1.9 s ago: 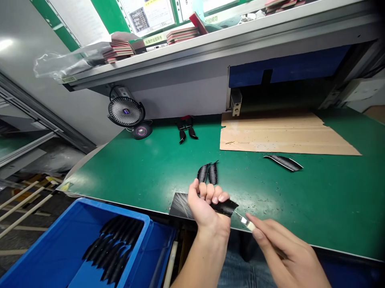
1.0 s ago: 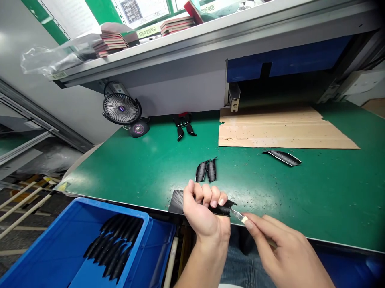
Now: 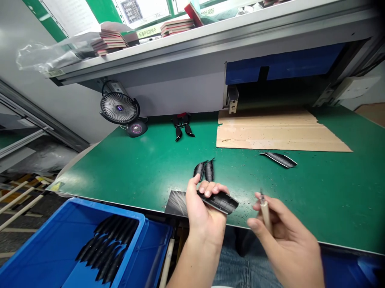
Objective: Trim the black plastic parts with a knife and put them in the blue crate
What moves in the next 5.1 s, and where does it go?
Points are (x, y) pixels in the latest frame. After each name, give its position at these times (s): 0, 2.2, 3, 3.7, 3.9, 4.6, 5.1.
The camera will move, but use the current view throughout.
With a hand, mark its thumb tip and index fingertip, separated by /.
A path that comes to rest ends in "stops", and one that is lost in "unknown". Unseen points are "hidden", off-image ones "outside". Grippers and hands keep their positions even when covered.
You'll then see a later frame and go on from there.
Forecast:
craft knife with pale handle: (265, 213) (250, 227) (255, 233) (287, 253) (291, 246) (274, 228) (272, 224)
long curved black plastic blade: (218, 201) (216, 209) (217, 214) (226, 211) (221, 203) (228, 200) (227, 199)
left hand: (201, 177)/(201, 195) (190, 183)/(196, 207) (191, 187)/(197, 211) (206, 180)/(205, 199) (203, 178)/(202, 197) (225, 182)/(226, 194) (222, 180)/(223, 194)
right hand: (255, 221)/(259, 202) (247, 234)/(239, 222) (242, 232)/(232, 207) (257, 240)/(253, 236) (252, 237)/(264, 238) (251, 209)/(250, 207) (239, 217)/(243, 205)

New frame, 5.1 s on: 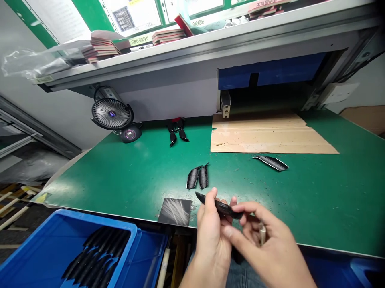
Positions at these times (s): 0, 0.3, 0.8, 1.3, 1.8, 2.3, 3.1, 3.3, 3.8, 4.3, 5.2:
craft knife with pale handle: (262, 234) (271, 245) (262, 235) (253, 226) (248, 228) (269, 191) (286, 162) (270, 203) (235, 234) (237, 237) (265, 241)
long curved black plastic blade: (220, 206) (222, 205) (223, 220) (215, 212) (219, 216) (222, 211) (272, 185) stops
long curved black plastic blade: (273, 163) (273, 163) (273, 163) (273, 163) (273, 163) (273, 163) (269, 157) (228, 184) (208, 219) (212, 223) (219, 218)
left hand: (214, 188)/(216, 202) (216, 191)/(211, 198) (227, 204)/(212, 213) (210, 196)/(200, 203) (215, 200)/(203, 209) (216, 197)/(208, 203) (243, 189)/(232, 181) (220, 170)/(218, 167) (181, 189)/(187, 211) (184, 195)/(192, 218) (196, 189)/(197, 205)
right hand: (230, 227)/(234, 214) (245, 223)/(246, 210) unknown

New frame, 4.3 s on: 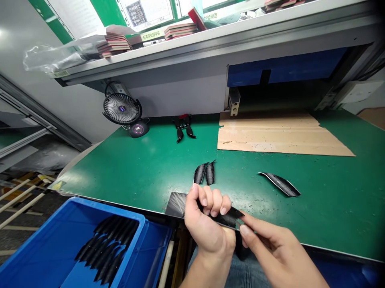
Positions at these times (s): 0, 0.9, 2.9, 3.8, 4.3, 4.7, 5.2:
craft knife with pale handle: (245, 230) (275, 236) hidden hidden hidden hidden hidden
long curved black plastic blade: (223, 215) (227, 212) (264, 194) stops
curved black plastic part: (199, 174) (199, 174) (192, 239) (172, 205) (190, 213) (184, 208) (174, 205)
left hand: (195, 187)/(203, 209) (205, 183)/(207, 198) (177, 216)/(178, 224) (149, 193)/(152, 191) (153, 191)/(155, 189) stops
right hand: (241, 232)/(229, 218) (249, 224)/(248, 216) unknown

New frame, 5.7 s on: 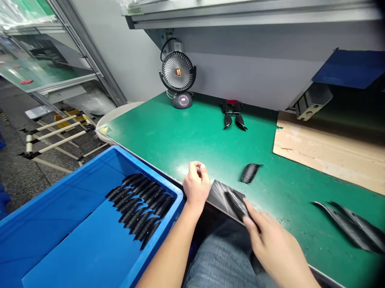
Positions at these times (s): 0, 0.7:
curved black plastic part: (237, 205) (271, 200)
right hand: (243, 214)/(240, 198) (278, 224)/(276, 198)

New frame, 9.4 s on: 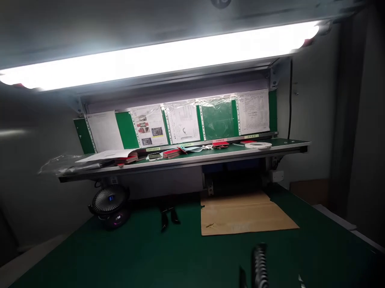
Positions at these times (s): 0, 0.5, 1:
curved black plastic part: hidden outside (236, 279)

